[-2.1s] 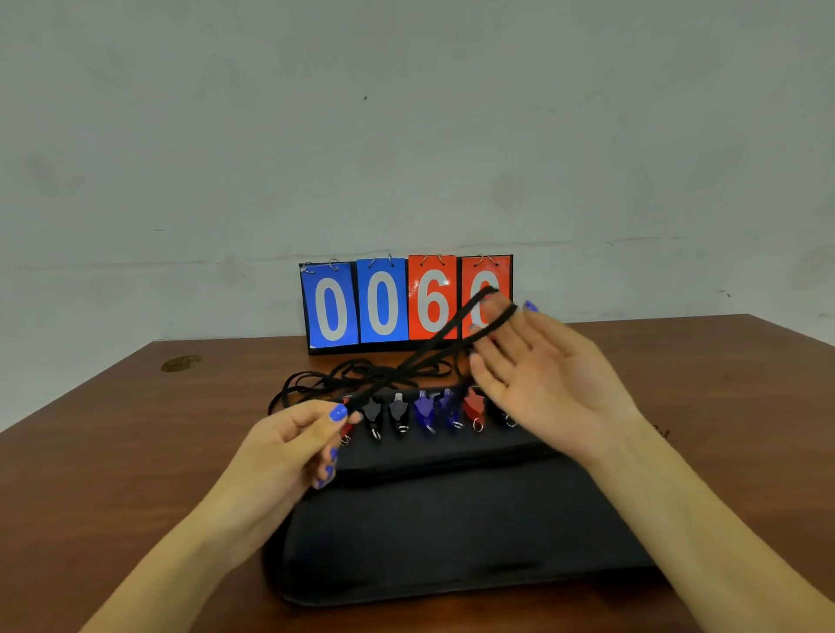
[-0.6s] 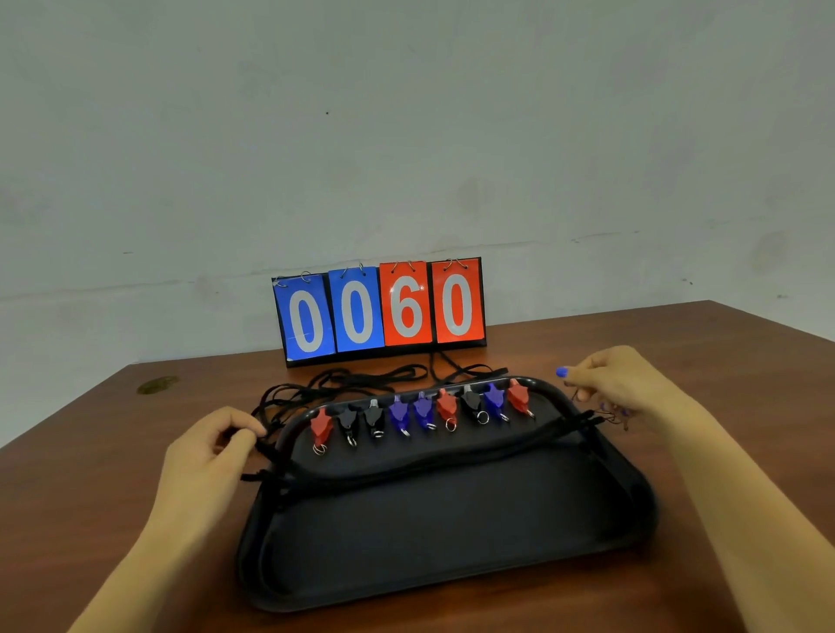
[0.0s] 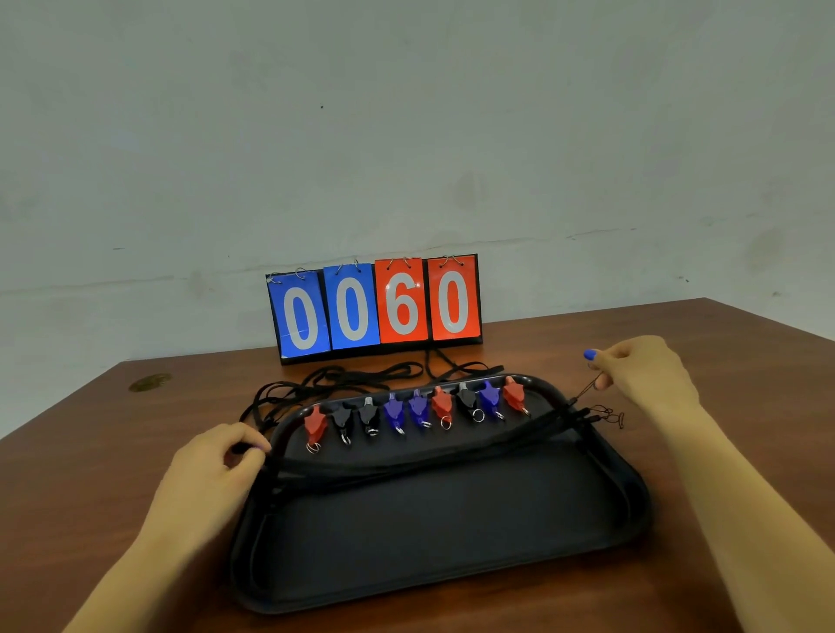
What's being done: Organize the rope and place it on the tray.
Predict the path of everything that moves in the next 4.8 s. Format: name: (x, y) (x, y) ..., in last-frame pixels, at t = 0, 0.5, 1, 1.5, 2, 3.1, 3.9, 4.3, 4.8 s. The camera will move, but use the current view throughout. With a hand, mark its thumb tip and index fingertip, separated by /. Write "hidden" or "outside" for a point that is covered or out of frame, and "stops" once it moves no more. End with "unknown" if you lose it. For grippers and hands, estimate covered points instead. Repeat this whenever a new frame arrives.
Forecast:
black lanyard cord: hidden hidden (257, 417) (254, 417) (260, 407) (258, 435) (236, 424) (225, 425) (261, 406)
left hand: (254, 447)/(274, 451) (266, 458)/(287, 458) (181, 453)/(192, 434) (214, 456)/(214, 457) (180, 424)/(194, 419) (355, 503)/(365, 493) (207, 395)/(230, 375) (178, 403)/(196, 385) (169, 406)/(179, 392)
right hand: (597, 352)/(590, 377) (608, 374)/(628, 399) (597, 353)/(607, 330) (438, 416)/(433, 373) (406, 422)/(394, 381) (347, 456)/(334, 488) (338, 468)/(324, 482) (364, 430)/(350, 443) (425, 375)/(413, 382)

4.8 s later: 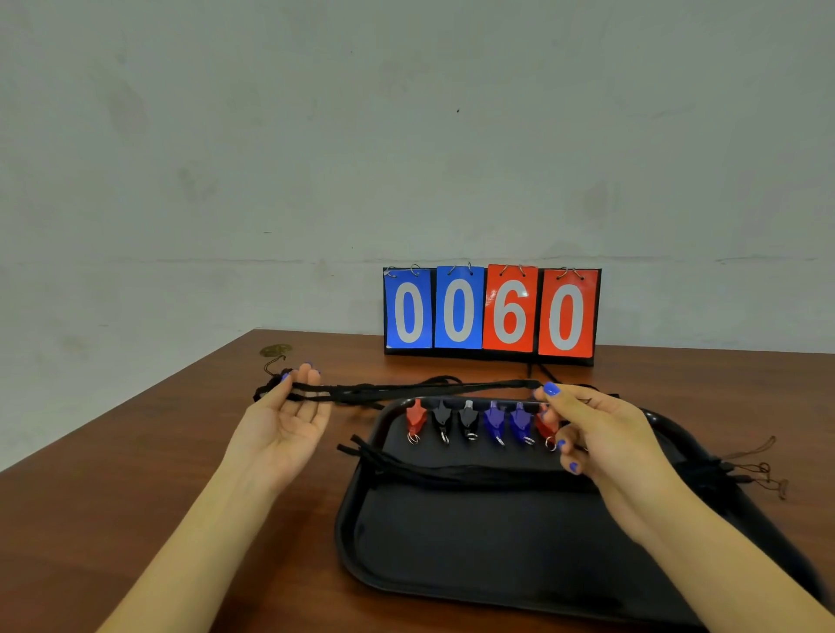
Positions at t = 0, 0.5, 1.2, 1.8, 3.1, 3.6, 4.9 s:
black lanyard cord: (378, 390) (387, 391) (398, 443) (465, 437) (510, 447) (522, 466) (488, 468)
left hand: (300, 374)/(309, 364) (276, 376)/(288, 371) (266, 399)/(280, 385) (341, 427)/(324, 383) (378, 433)/(358, 376) (382, 439)/(366, 375) (365, 394)/(361, 369)
right hand: (543, 390)/(529, 395) (576, 378)/(564, 381) (595, 377)/(582, 375) (656, 363)/(640, 360) (744, 407)/(734, 425) (753, 459)/(767, 480) (590, 437)/(573, 429)

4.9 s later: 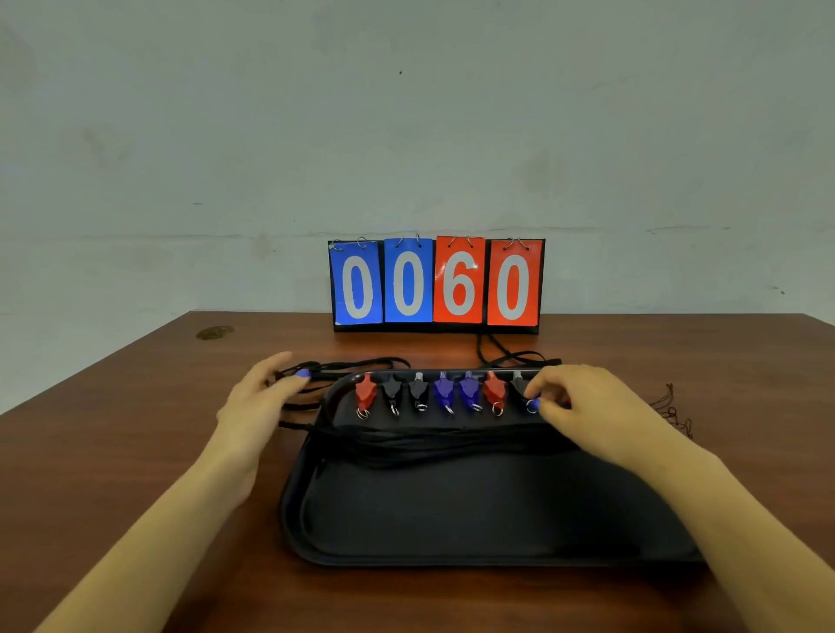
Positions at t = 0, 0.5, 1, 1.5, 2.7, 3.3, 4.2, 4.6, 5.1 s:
black lanyard cord: (352, 365) (352, 365) (352, 365) (352, 365) (352, 365) (352, 365) (314, 336) (382, 368) (372, 362)
bundle of black lanyards: (472, 444) (473, 441) (475, 443) (476, 443) (474, 437) (515, 432) stops
left hand: (309, 370)/(304, 346) (367, 446)/(360, 436) (366, 456)/(349, 441) (358, 436)/(348, 442) (355, 428)/(342, 418) (341, 393)/(328, 366) (271, 325)/(317, 310) (350, 359)/(393, 336) (358, 376)/(376, 327)
right hand: (532, 400)/(517, 393) (562, 435)/(546, 415) (593, 440)/(569, 428) (625, 445)/(598, 406) (632, 442)/(623, 427) (601, 424)/(620, 353) (401, 443)/(401, 362) (395, 437)/(384, 428) (423, 414)/(409, 431)

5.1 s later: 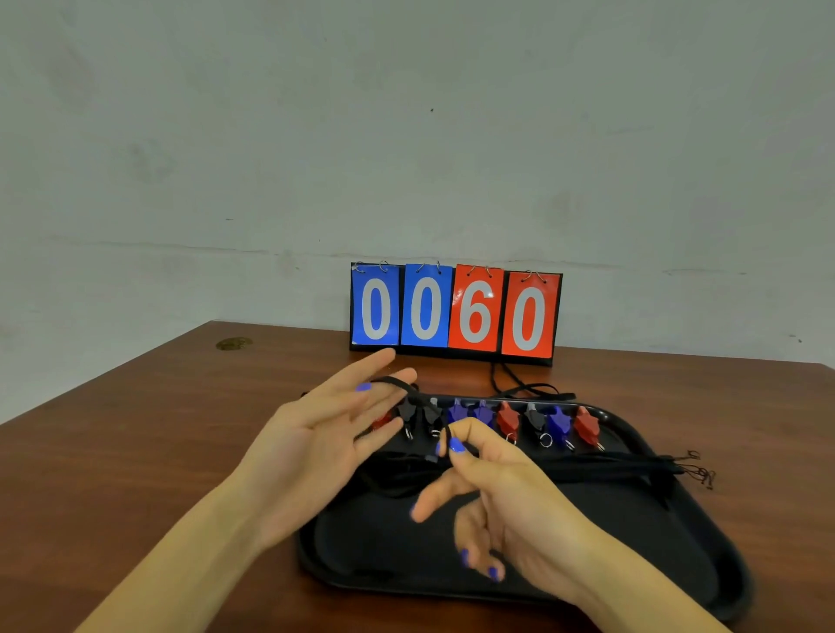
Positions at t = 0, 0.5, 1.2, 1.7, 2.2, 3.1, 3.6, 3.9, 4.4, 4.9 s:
black lanyard cord: (404, 389) (431, 465) (413, 455) (410, 446) (388, 464) (393, 386) (431, 397) (428, 394) (428, 386) (464, 399)
left hand: (387, 401)/(403, 353) (427, 475)/(439, 403) (420, 464)/(430, 450) (420, 464)/(429, 449) (402, 407)/(389, 456) (336, 358)/(322, 412) (318, 379)/(309, 422) (312, 413)/(295, 417) (268, 368)/(263, 412) (313, 412)/(312, 395)
right hand: (443, 441)/(429, 458) (441, 436)/(418, 464) (436, 451)/(417, 446) (429, 468)/(414, 437) (445, 459)/(433, 434) (545, 372)/(528, 359) (627, 368)/(617, 350) (620, 371)/(610, 356) (628, 368)/(622, 353) (682, 372)/(678, 361)

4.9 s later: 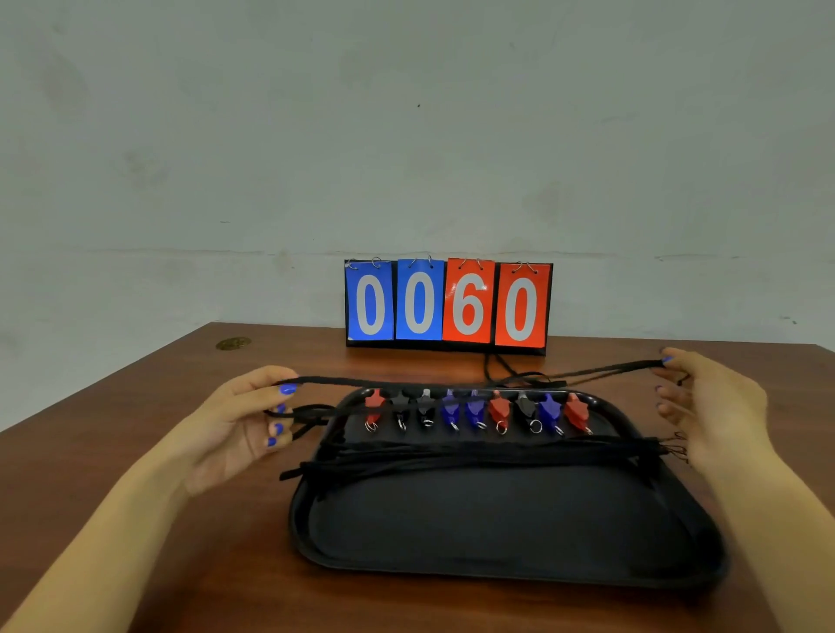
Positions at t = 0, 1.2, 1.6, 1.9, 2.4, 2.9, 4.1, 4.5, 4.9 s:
black lanyard cord: (450, 388) (461, 449) (463, 446) hidden hidden hidden hidden hidden hidden
black lanyard cord: (305, 416) (305, 416) (305, 416) (305, 416) (305, 416) (305, 416) (259, 407) (255, 399) (217, 416)
bundle of black lanyards: (478, 456) (478, 456) (478, 456) (484, 455) (484, 461) (449, 458) stops
left hand: (300, 402)/(302, 387) (318, 410)/(329, 409) (338, 415)/(335, 410) (391, 486)/(404, 423) (379, 447)/(392, 431) (342, 410)/(348, 394) (208, 390)/(215, 376) (210, 385)/(214, 371) (152, 409)/(125, 372)
right hand: (664, 355)/(660, 345) (664, 436)/(676, 444) (659, 430)/(667, 447) (613, 431)/(613, 426) (640, 468)/(625, 461) (634, 461)/(627, 426) (456, 449)/(444, 450) stops

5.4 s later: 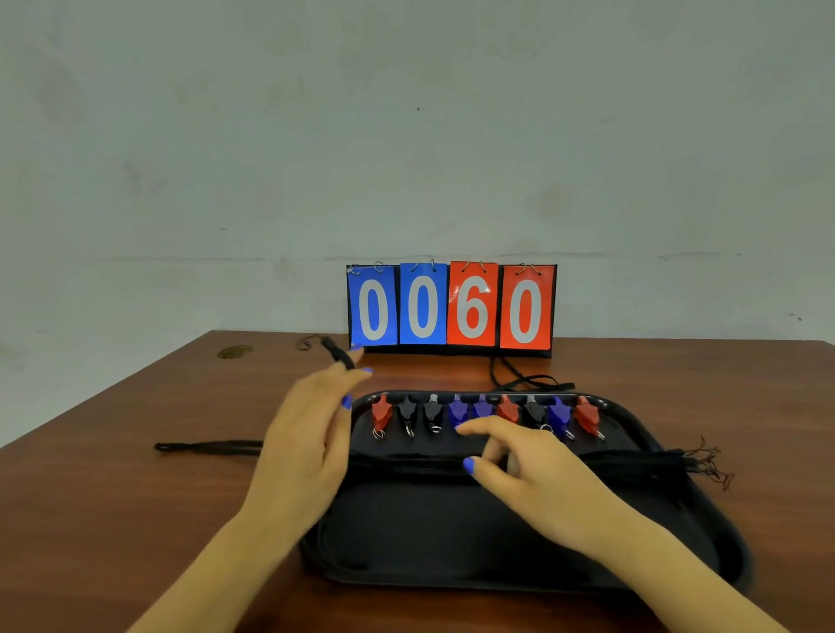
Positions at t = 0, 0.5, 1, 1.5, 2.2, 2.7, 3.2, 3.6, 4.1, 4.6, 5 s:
black lanyard cord: (248, 448) (309, 456) (322, 455) (371, 388) (501, 394) (522, 453) (518, 467) hidden hidden hidden hidden
black lanyard cord: (522, 378) (522, 378) (522, 378) (522, 378) (522, 378) (522, 378) (522, 378) (522, 378) (490, 371) (493, 372) (465, 336)
left hand: (348, 400)/(369, 364) (435, 476)/(462, 475) (411, 464)/(439, 451) (298, 391)/(314, 375) (307, 406)/(321, 421) (329, 432)/(343, 440) (342, 444)/(360, 447) (359, 450)/(377, 447) (390, 472)/(398, 462) (383, 474)/(389, 445) (373, 434)/(383, 425)
right hand: (461, 455)/(444, 423) (441, 435)/(414, 430) (472, 417)/(442, 413) (533, 365)/(507, 361) (668, 370)/(657, 379) (672, 431)/(700, 449) (682, 437)/(689, 442) (704, 389)/(732, 418) (515, 367)/(527, 386) (523, 376)/(528, 382) (480, 298)/(477, 302)

